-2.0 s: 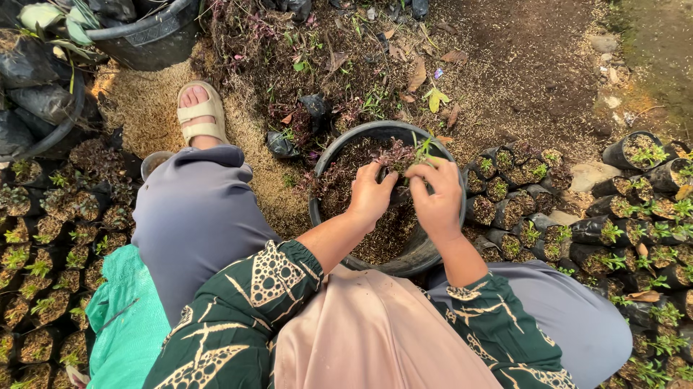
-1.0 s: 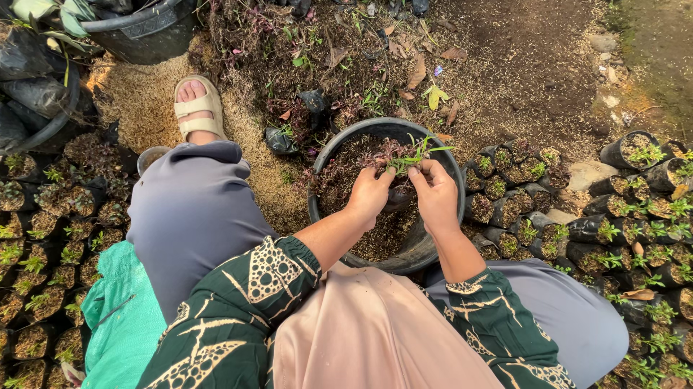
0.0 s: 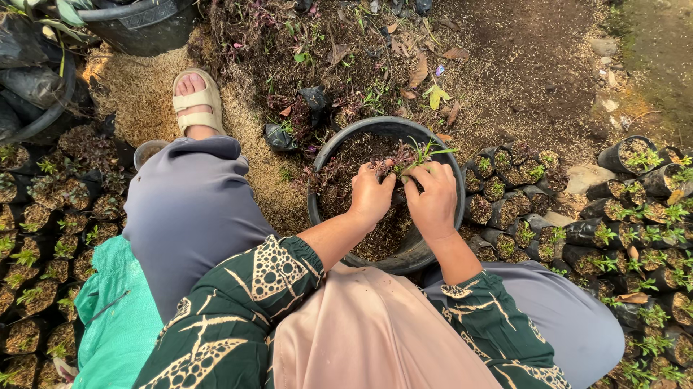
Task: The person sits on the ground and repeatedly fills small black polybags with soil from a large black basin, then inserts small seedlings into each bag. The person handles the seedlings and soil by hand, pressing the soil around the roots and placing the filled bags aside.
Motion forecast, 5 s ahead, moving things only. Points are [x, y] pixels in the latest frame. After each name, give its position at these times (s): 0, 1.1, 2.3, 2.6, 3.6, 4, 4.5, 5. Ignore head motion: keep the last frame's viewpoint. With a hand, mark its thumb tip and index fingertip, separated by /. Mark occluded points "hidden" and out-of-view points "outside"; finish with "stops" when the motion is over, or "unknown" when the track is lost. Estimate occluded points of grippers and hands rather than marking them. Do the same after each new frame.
small black polybag with purple seedling: [397, 182] [393, 179] [431, 179] [393, 182] [288, 248] [231, 262] [224, 266] [179, 316]
small green weed sprig: [423, 157] [423, 154] [468, 150] [426, 147] [298, 216] [281, 251] [326, 200] hidden
long-leaved green weed sprig: hidden hidden hidden hidden hidden [250, 223] [237, 218] [191, 274]
left hand: [392, 176]/[385, 165] [392, 177]/[391, 170] [425, 165]/[427, 158] [388, 164]/[391, 156] [279, 228]/[289, 216] [225, 254]/[238, 238] [215, 250]/[232, 249] [185, 300]/[213, 282]
right hand: [405, 178]/[407, 174] [398, 178]/[403, 171] [445, 171]/[449, 167] [406, 168]/[407, 165] [292, 240]/[293, 234] [256, 266]/[257, 259] [304, 230]/[321, 209] [178, 318]/[184, 299]

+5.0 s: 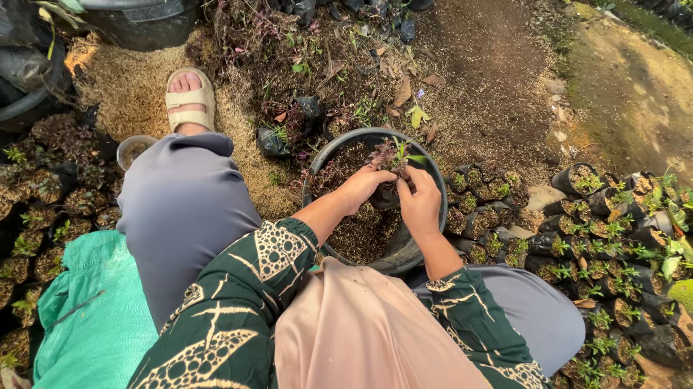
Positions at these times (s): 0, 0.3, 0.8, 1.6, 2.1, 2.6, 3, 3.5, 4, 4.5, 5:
small black polybag with purple seedling: [387, 186] [371, 217] [402, 220] [422, 176] [430, 179] [420, 181] [413, 172] [409, 165] [422, 166] [424, 171] [433, 185]
long-leaved green weed sprig: [403, 155] [371, 174] [411, 182] [445, 147] [453, 150] [443, 152] [442, 147] [439, 140] [459, 144] [463, 151] [470, 161]
left hand: [394, 174]/[399, 170] [373, 202]/[378, 209] [405, 206]/[406, 208] [425, 173]/[421, 158] [432, 172]/[424, 159] [415, 169]/[409, 161] [409, 167]/[401, 159] [405, 163]/[397, 157] [418, 169]/[408, 158] [421, 171]/[412, 161] [427, 175]/[419, 165]
right hand: [400, 179]/[404, 168] [382, 218]/[386, 204] [423, 212]/[425, 209] [433, 173]/[434, 167] [439, 174]/[443, 170] [431, 173]/[435, 174] [424, 169]/[428, 157] [417, 163]/[424, 158] [430, 164]/[435, 162] [433, 169]/[437, 167] [448, 182]/[448, 173]

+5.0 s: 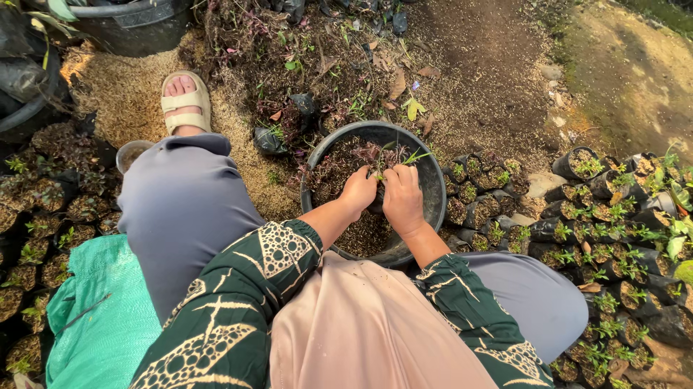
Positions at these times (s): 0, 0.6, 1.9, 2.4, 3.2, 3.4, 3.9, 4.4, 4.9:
small black polybag with purple seedling: [378, 184] [326, 209] [347, 174] [361, 157] [372, 166] [374, 173] [384, 174] [384, 163] [424, 167]
long-leaved green weed sprig: [405, 160] [348, 182] [452, 98] hidden hidden hidden hidden hidden hidden
left hand: [375, 174]/[371, 164] [333, 193]/[334, 190] [339, 162]/[328, 162] [354, 149]/[354, 149] [357, 149]/[361, 150] [362, 155]/[363, 156] [371, 153]/[374, 154] [366, 149]/[372, 152] [409, 149]/[413, 155]
right hand: [386, 181]/[385, 172] [332, 203]/[332, 194] [438, 117]/[442, 115] [350, 181]/[370, 136] [411, 170]/[410, 146] [413, 163]/[409, 152] [416, 181]/[408, 181] [434, 161]/[451, 132] [416, 178]/[436, 149]

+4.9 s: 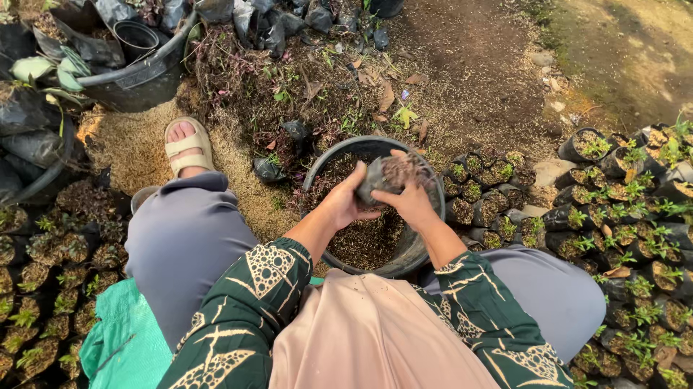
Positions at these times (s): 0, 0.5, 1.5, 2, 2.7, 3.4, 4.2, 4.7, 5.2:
small black polybag with purple seedling: [383, 179] [385, 171] [399, 159] [399, 156] [405, 157] [400, 156] [418, 156] [415, 172] [413, 161]
left hand: [361, 163]/[373, 168] [368, 153]/[364, 151] [376, 150]/[363, 139] [379, 146]/[363, 140] [391, 153]/[370, 141] [390, 174]/[400, 122] [412, 177]/[408, 137] [409, 192]/[419, 152] [400, 190]/[416, 158]
right hand: [374, 193]/[394, 159] [379, 190]/[399, 147] [394, 173]/[417, 136] [398, 171]/[420, 131] [406, 166]/[413, 144] [420, 167]/[439, 128] [463, 130]/[467, 107] [449, 142]/[449, 122] [423, 155]/[408, 154]

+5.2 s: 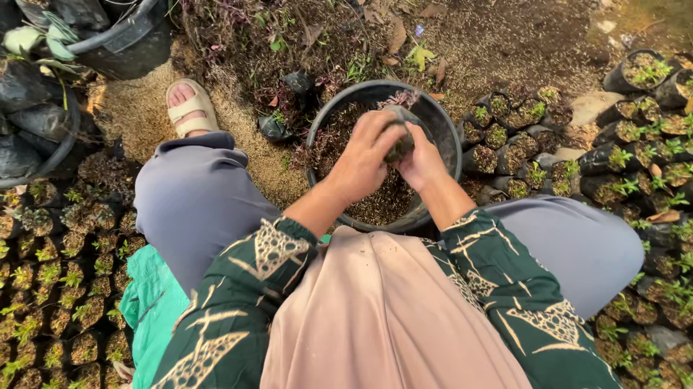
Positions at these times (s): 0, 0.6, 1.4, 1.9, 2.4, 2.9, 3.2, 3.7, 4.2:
small black polybag with purple seedling: [397, 132] [375, 125] [365, 129] [384, 130] [393, 152] [387, 166] [387, 170] [386, 177] [378, 178]
left hand: [382, 165]/[394, 130] [372, 134]/[361, 121] [369, 148]/[347, 121] [355, 131]/[357, 126] [379, 142]/[387, 131] [387, 159]/[389, 145] [389, 170]/[388, 150] [387, 173]/[388, 158] [382, 172]/[383, 158]
right hand: [411, 123]/[395, 122] [423, 100]/[424, 73] [410, 101]/[413, 90] [376, 143]/[403, 107] [403, 154]/[394, 126] [403, 172]/[390, 134] [403, 180]/[383, 138] [400, 184]/[385, 151] [392, 182]/[386, 166]

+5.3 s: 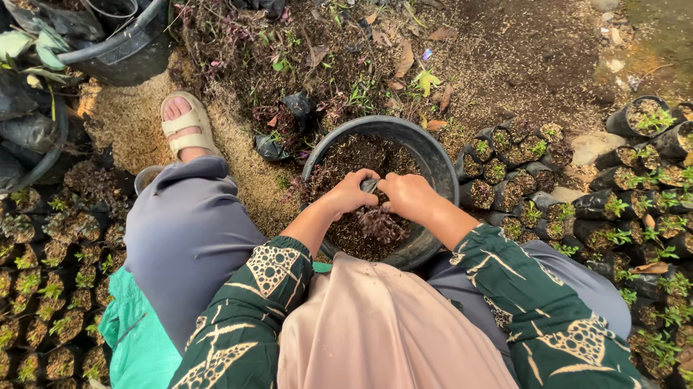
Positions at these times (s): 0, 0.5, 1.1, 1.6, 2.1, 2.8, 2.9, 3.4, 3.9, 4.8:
small black polybag with purple seedling: [376, 201] [375, 188] [365, 175] [388, 176] [393, 168] [392, 177] [394, 176] [393, 178] [390, 160] [376, 162]
left hand: [376, 203]/[377, 180] [369, 203]/[371, 169] [362, 164]/[353, 154] [384, 175]/[380, 159] [383, 176]/[382, 141] [389, 181]/[385, 160] [388, 181]/[385, 159] [389, 186]/[387, 160] [381, 168]/[376, 142] [376, 155]/[375, 150]
right hand: [388, 209]/[384, 189] [387, 202]/[379, 183] [419, 189]/[417, 145] [395, 165]/[398, 158] [409, 166]/[400, 153] [407, 169]/[400, 167] [413, 170]/[403, 169] [402, 168]/[396, 163] [410, 157]/[410, 139] [385, 176]/[391, 163]

